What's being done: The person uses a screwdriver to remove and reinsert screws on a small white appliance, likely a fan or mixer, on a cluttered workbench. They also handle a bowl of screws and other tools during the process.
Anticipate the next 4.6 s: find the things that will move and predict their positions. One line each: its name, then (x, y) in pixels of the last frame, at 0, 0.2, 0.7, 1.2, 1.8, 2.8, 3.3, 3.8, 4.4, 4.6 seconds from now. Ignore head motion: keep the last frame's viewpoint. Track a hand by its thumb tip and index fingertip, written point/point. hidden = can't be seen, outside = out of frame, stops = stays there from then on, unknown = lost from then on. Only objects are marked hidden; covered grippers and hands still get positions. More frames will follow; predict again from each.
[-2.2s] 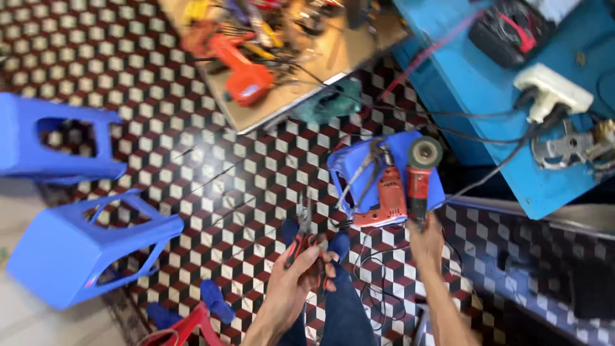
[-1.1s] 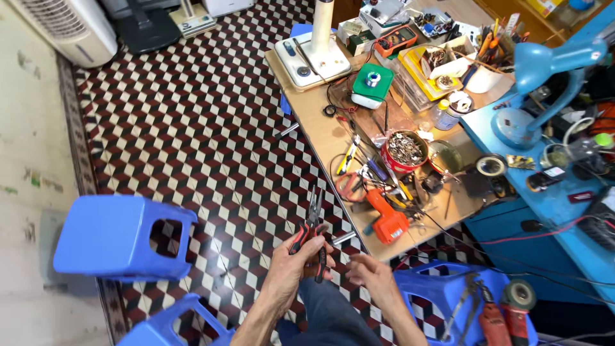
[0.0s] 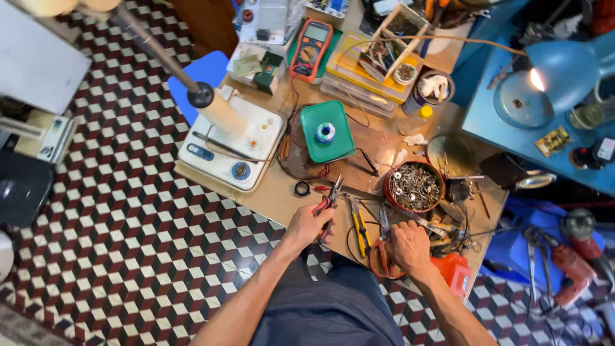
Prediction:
red and black pliers: (330, 200) (343, 184) (349, 180) (344, 200) (351, 199) stops
purple-handled screwdriver: (390, 238) (383, 233) (380, 212) (377, 200) (376, 201) (386, 208) (425, 194) (425, 178) stops
left hand: (331, 210)/(335, 212) (345, 192)/(338, 189) (350, 192)/(342, 175) (349, 207)/(343, 209) (350, 180)/(348, 173) (356, 176)/(352, 174) (388, 140)/(396, 141) (391, 122)/(394, 126) (395, 120)/(397, 127) (396, 119)/(398, 127)
right hand: (386, 240)/(393, 234) (384, 243)/(389, 236) (379, 220)/(384, 217) (379, 209)/(385, 203) (377, 209)/(381, 205) (388, 217)/(390, 214) (430, 211)/(428, 201) (430, 195)/(428, 185) (428, 191)/(426, 181) (428, 191)/(427, 181)

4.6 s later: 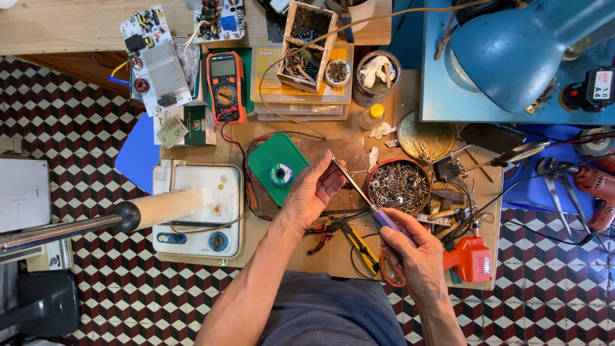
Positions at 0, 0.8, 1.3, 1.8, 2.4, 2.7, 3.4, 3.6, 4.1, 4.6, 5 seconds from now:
purple-handled screwdriver: (375, 211) (389, 214) (393, 215) (393, 215) (279, 290) (141, 342) outside outside outside outside outside
white fan without blades: (126, 216) (126, 216) (126, 216) (126, 216) (126, 216) (126, 216) (126, 216) (126, 216) (126, 216) (126, 216) (79, 177)
small metal screw: (332, 159) (372, 147) (390, 146) (381, 149) (176, 278) (35, 305) hidden hidden hidden hidden hidden
left hand: (324, 156)/(331, 160) (361, 152)/(370, 151) (379, 154)/(384, 149) (371, 158)/(377, 151) (158, 284)/(181, 267) (23, 319)/(50, 302) outside outside outside outside outside
right hand: (385, 231)/(383, 213) (391, 232)/(393, 211) (407, 225)/(388, 211) (408, 224)/(389, 211) (287, 317)/(287, 292) outside/(153, 335) outside outside outside outside outside

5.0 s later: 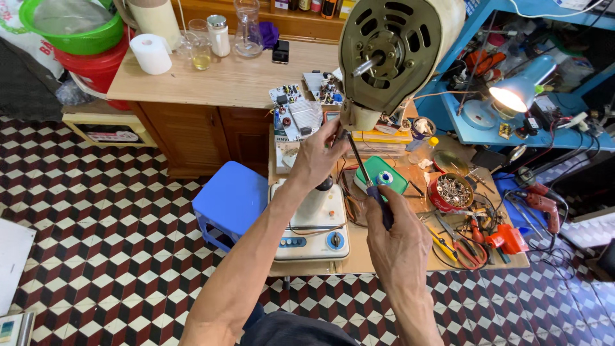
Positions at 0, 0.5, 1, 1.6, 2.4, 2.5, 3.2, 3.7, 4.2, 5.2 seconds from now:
purple-handled screwdriver: (372, 189) (367, 180) (361, 188) (359, 192) (370, 186) (374, 189) (377, 199) (381, 203) stops
white fan without blades: (340, 139) (349, 140) (346, 137) (341, 136) (342, 135) (342, 135) (347, 163) (347, 168) stops
left hand: (349, 139)/(343, 115) (347, 133)/(347, 113) (344, 134)/(345, 115) (346, 134)/(346, 116) (356, 146)/(363, 152) (327, 123)/(339, 130) (379, 134)/(380, 114) (371, 112)/(369, 101) (378, 133)/(374, 124) (378, 133)/(377, 122)
right hand: (373, 201)/(384, 188) (366, 190)/(374, 188) (370, 183)/(360, 198) (363, 183)/(355, 200) (367, 205)/(380, 186) (370, 207)/(384, 187) (374, 220)/(388, 199) (380, 208)/(389, 205) (391, 204)/(377, 212) (369, 212)/(384, 213)

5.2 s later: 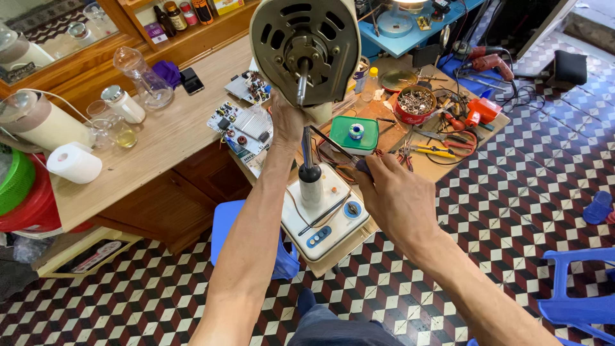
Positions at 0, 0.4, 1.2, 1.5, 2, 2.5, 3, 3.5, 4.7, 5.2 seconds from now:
purple-handled screwdriver: (358, 163) (358, 161) (353, 159) (347, 156) (337, 158) (337, 161) (341, 152) (341, 154) (345, 153) (356, 160)
white fan without blades: (307, 150) (309, 148) (306, 146) (305, 146) (291, 145) (291, 144) (284, 145) (286, 129) (291, 125) (290, 131)
left hand: (311, 100)/(304, 91) (310, 95)/(306, 88) (313, 100)/(311, 83) (312, 95)/(312, 81) (307, 83)/(310, 65) (297, 62)/(318, 65) (280, 58)/(315, 70) (282, 110)/(291, 94) (290, 127)/(285, 113) (322, 133)/(338, 130)
right hand: (354, 173)/(366, 166) (359, 162)/(358, 166) (351, 168)/(361, 155) (350, 162)/(359, 166) (339, 163)/(348, 159) (339, 165)/(352, 154) (340, 168)/(355, 153) (339, 164)/(350, 144) (346, 153)/(348, 154) (357, 182)/(379, 165)

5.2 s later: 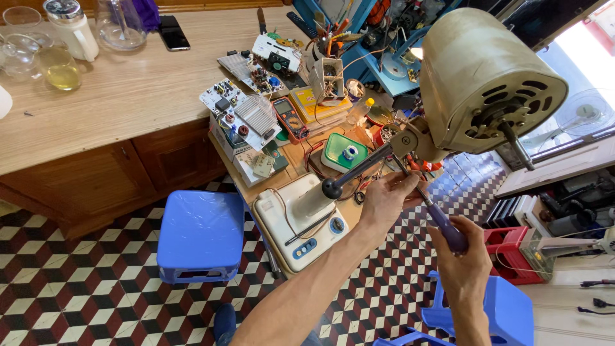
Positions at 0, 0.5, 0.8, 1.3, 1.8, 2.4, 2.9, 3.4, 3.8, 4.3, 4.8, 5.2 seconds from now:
purple-handled screwdriver: (431, 208) (442, 206) (440, 208) (441, 206) (436, 204) (432, 205) (431, 205) (427, 202) (425, 200) (460, 256) (381, 315) (410, 297)
white fan without blades: (370, 161) (380, 158) (380, 159) (380, 157) (379, 158) (376, 156) (374, 157) (375, 155) (376, 154) (379, 170) (393, 185) (364, 161)
left hand: (415, 176)/(423, 176) (396, 160)/(392, 144) (394, 160)/(390, 146) (393, 162)/(389, 145) (394, 161)/(389, 146) (390, 161)/(385, 145) (387, 162)/(382, 147) (388, 159)/(383, 145) (388, 159)/(383, 146) (393, 170)/(392, 154) (416, 169)/(402, 155) (360, 197)/(349, 184)
right hand: (431, 229)/(454, 218) (456, 221)/(453, 222) (447, 224)/(454, 215) (443, 219)/(446, 210) (442, 213)/(440, 211) (431, 213)/(433, 209) (425, 213)/(431, 206) (426, 211)/(429, 208) (427, 208)/(428, 209) (453, 262)/(445, 274) (380, 317)/(379, 316) (407, 300)/(405, 304)

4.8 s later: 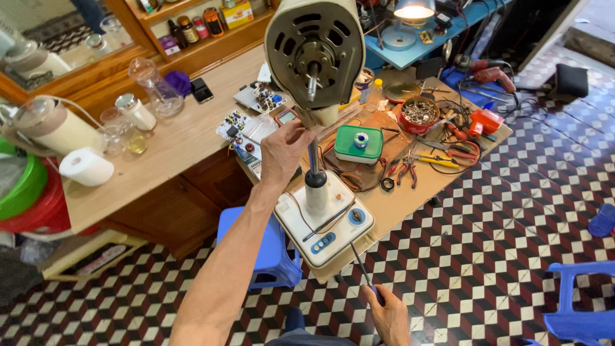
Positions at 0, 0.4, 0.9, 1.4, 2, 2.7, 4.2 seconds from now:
purple-handled screwdriver: (372, 287) (415, 268) (425, 115) (360, 140) (321, 130) (302, 135) (330, 148)
white fan without blades: (313, 154) (296, 140) (346, 123) (316, 142) (323, 131) (311, 132) (314, 158)
left hand: (316, 134)/(308, 124) (299, 174)/(290, 165) (352, 78)/(255, 28) (313, 132)/(271, 114) (349, 85)/(321, 78) (305, 108)/(291, 111) (308, 161)/(304, 158)
right hand: (367, 289)/(372, 290) (409, 272)/(411, 277) (412, 119)/(415, 138) (356, 143)/(350, 146) (310, 139)/(309, 141) (302, 144)/(294, 141) (302, 142)/(305, 146)

